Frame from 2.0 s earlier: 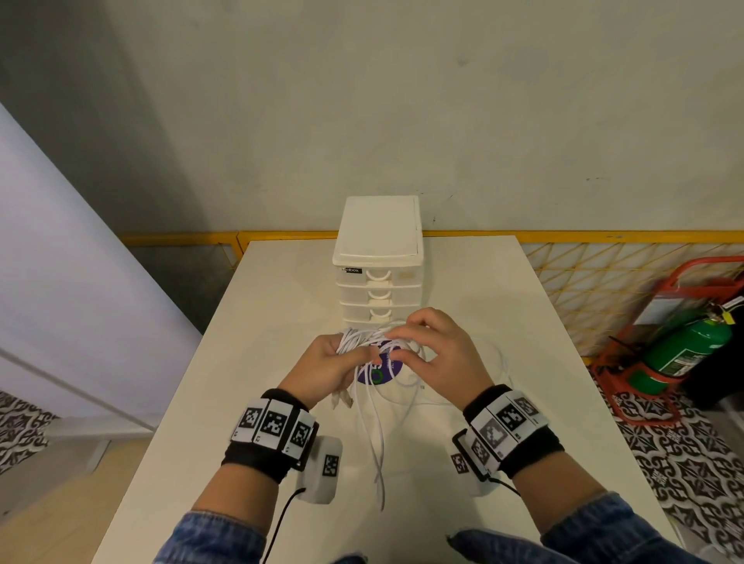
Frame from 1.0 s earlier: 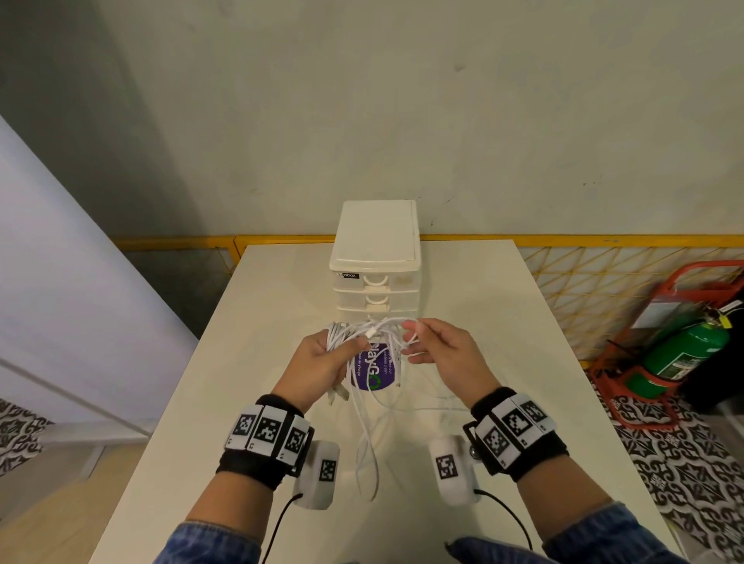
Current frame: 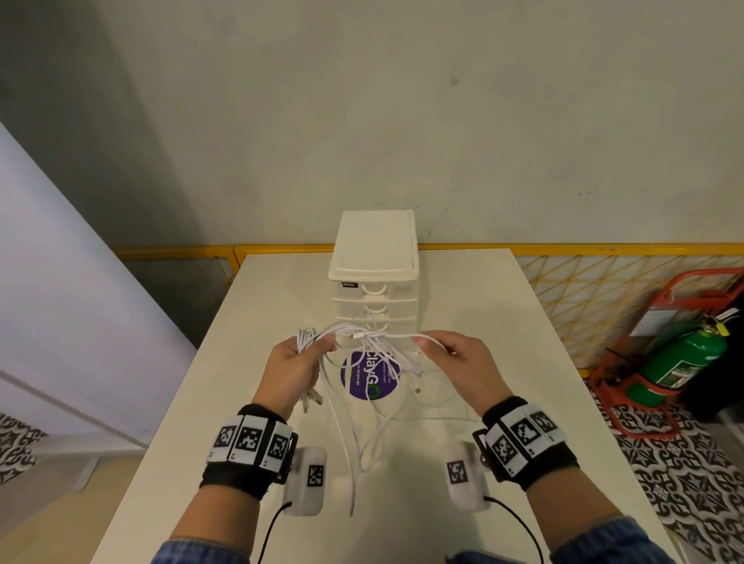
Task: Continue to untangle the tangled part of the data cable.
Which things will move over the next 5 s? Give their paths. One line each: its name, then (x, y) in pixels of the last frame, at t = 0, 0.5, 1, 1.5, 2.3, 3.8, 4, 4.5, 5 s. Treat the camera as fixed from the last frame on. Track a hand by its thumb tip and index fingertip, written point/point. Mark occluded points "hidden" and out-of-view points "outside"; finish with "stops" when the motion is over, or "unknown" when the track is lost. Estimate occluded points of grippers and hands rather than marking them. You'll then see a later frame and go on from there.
tangled white data cable bundle: (358, 341) (348, 341) (356, 337) (367, 352) (371, 357) (378, 351) stops
left hand: (329, 337)/(331, 351) (301, 333)/(305, 346) (334, 340)/(341, 348) (372, 351)/(354, 379) (373, 345)/(361, 381) (386, 354)/(360, 377) (393, 363)/(372, 384) (365, 351)/(354, 369) (365, 354)/(354, 369)
right hand: (418, 345)/(411, 338) (464, 332)/(449, 333) (416, 362)/(409, 351) (379, 361)/(391, 320) (376, 375)/(396, 373) (414, 335)/(410, 342) (412, 333)/(408, 336) (411, 346)/(408, 346) (433, 358)/(431, 358)

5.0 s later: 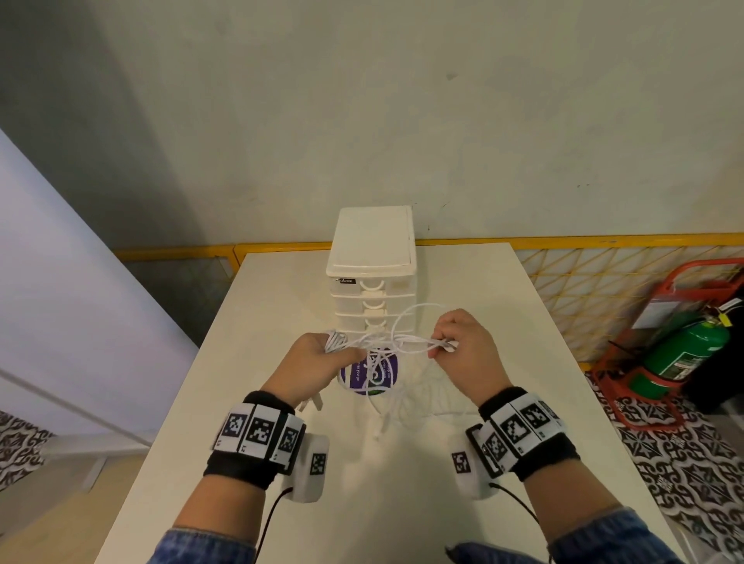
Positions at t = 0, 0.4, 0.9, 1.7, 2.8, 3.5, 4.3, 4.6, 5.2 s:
tangled white data cable bundle: (377, 344) (374, 337) (361, 353) (374, 338) (380, 346) (382, 351) (385, 341) (382, 339) (360, 324)
left hand: (363, 350)/(351, 363) (359, 328)/(340, 352) (332, 322)/(315, 347) (359, 329)/(362, 353) (386, 362)/(384, 340) (378, 343)/(356, 360) (399, 352)/(390, 344) (388, 340)/(379, 343) (344, 317)/(327, 346)
right hand: (430, 352)/(428, 352) (415, 344)/(406, 356) (430, 398)/(423, 376) (439, 323)/(434, 293) (413, 335)/(405, 348) (433, 347)/(409, 324) (417, 317)/(405, 329) (405, 324)/(416, 321) (396, 367)/(401, 335)

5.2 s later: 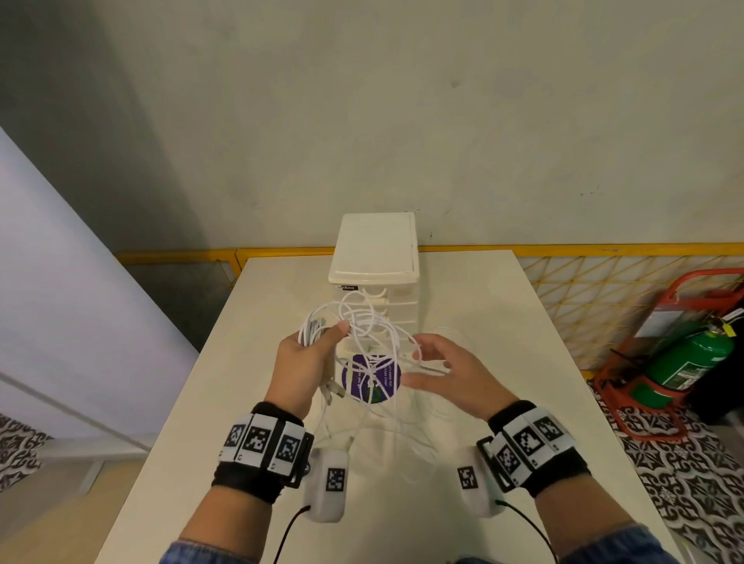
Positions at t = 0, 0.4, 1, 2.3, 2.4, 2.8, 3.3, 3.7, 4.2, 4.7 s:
tangled white data cable bundle: (363, 333) (325, 326) (357, 337) (374, 343) (374, 343) (393, 347) (380, 344) (383, 342) (374, 335) (376, 349)
left hand: (347, 325)/(330, 355) (296, 310)/(294, 330) (344, 323)/(334, 351) (366, 343)/(320, 363) (371, 344)/(316, 357) (376, 355)/(341, 376) (362, 357)/(342, 360) (373, 348)/(345, 368) (383, 334)/(356, 353) (392, 356)/(376, 370)
right hand: (399, 377)/(403, 343) (443, 359)/(440, 358) (432, 330)/(424, 304) (456, 314)/(442, 305) (457, 317)/(440, 309) (462, 324)/(450, 316) (465, 318)/(452, 314) (455, 324)/(442, 317) (404, 370)/(395, 364) (403, 346)/(401, 330)

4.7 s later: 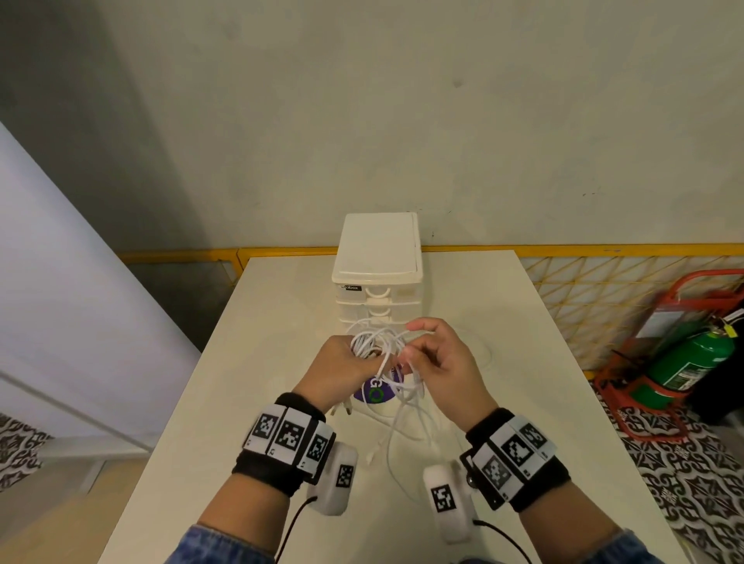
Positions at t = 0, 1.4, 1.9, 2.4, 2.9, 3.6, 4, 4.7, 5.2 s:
tangled white data cable bundle: (381, 349) (367, 364) (370, 364) (358, 348) (350, 356) (346, 350) (354, 350) (342, 342) (364, 350)
left hand: (396, 356)/(381, 371) (373, 359)/(357, 378) (363, 355)/(357, 364) (326, 339)/(316, 351) (316, 346)/(312, 359) (311, 341)/(305, 350) (322, 337)/(308, 351) (307, 336)/(301, 352) (342, 334)/(347, 349)
right hand: (408, 347)/(406, 330) (396, 360)/(383, 371) (401, 366)/(394, 359) (462, 349)/(457, 352) (500, 357)/(490, 322) (457, 348)/(445, 345) (473, 358)/(463, 350) (422, 363)/(425, 373) (412, 365)/(405, 363)

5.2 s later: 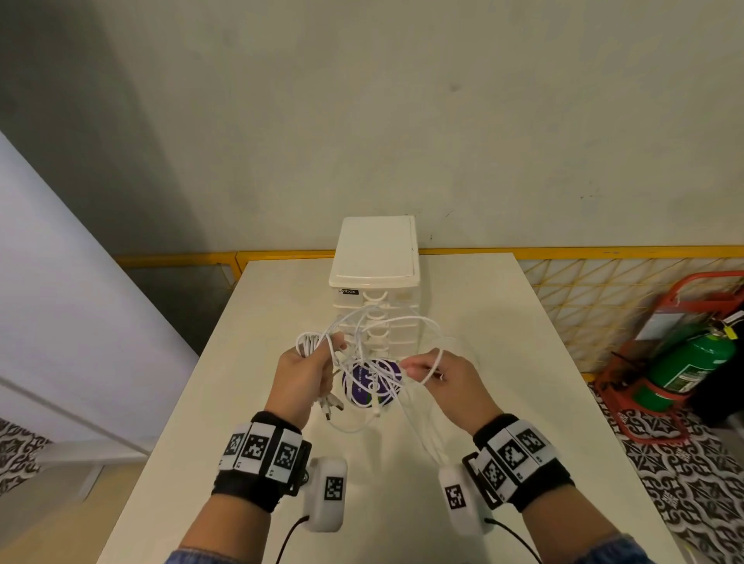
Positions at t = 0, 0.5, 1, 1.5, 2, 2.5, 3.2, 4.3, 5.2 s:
tangled white data cable bundle: (360, 355) (368, 350) (373, 356) (371, 363) (372, 358) (370, 358) (370, 386) (352, 374) (361, 377)
left hand: (338, 339)/(343, 354) (344, 331)/(353, 348) (359, 336)/(355, 361) (358, 342)/(358, 381) (362, 341)/(378, 358) (361, 351)/(363, 372) (373, 387)/(361, 403) (325, 359)/(330, 379) (341, 362)/(342, 387)
right hand: (408, 370)/(401, 368) (391, 382)/(381, 387) (390, 369)/(389, 360) (380, 376)/(382, 356) (391, 375)/(389, 372) (437, 359)/(425, 343) (382, 368)/(383, 367) (484, 346)/(473, 319) (398, 357)/(392, 362)

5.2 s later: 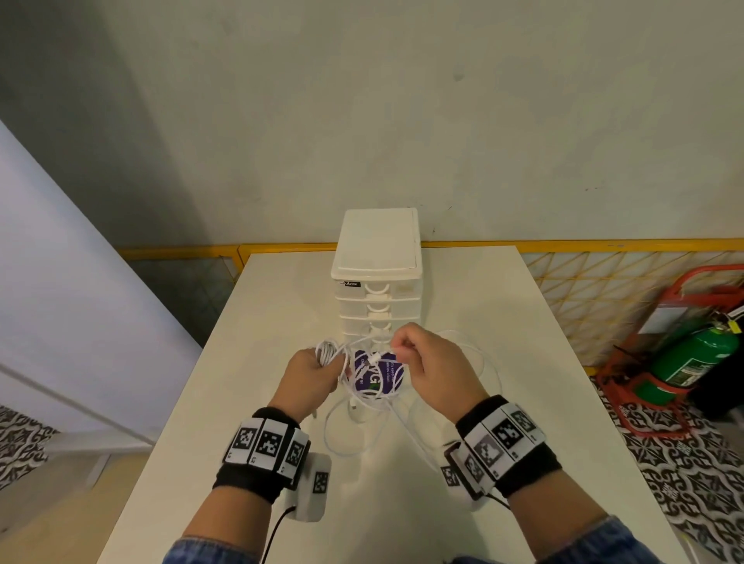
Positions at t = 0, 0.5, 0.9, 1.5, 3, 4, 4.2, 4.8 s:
tangled white data cable bundle: (363, 369) (354, 362) (361, 370) (367, 372) (361, 348) (323, 333) (321, 332) (351, 338)
left hand: (343, 353)/(344, 378) (336, 345)/(338, 366) (346, 353)/(337, 372) (366, 371)/(355, 381) (339, 328)/(353, 334) (289, 323)/(284, 340) (291, 326)/(282, 341) (338, 334)/(324, 351)
right hand: (399, 348)/(393, 353) (471, 339)/(453, 317) (401, 335)/(393, 352) (370, 370)/(377, 360) (412, 341)/(416, 322) (428, 342)/(419, 330) (441, 344)/(443, 335) (382, 371)/(372, 357)

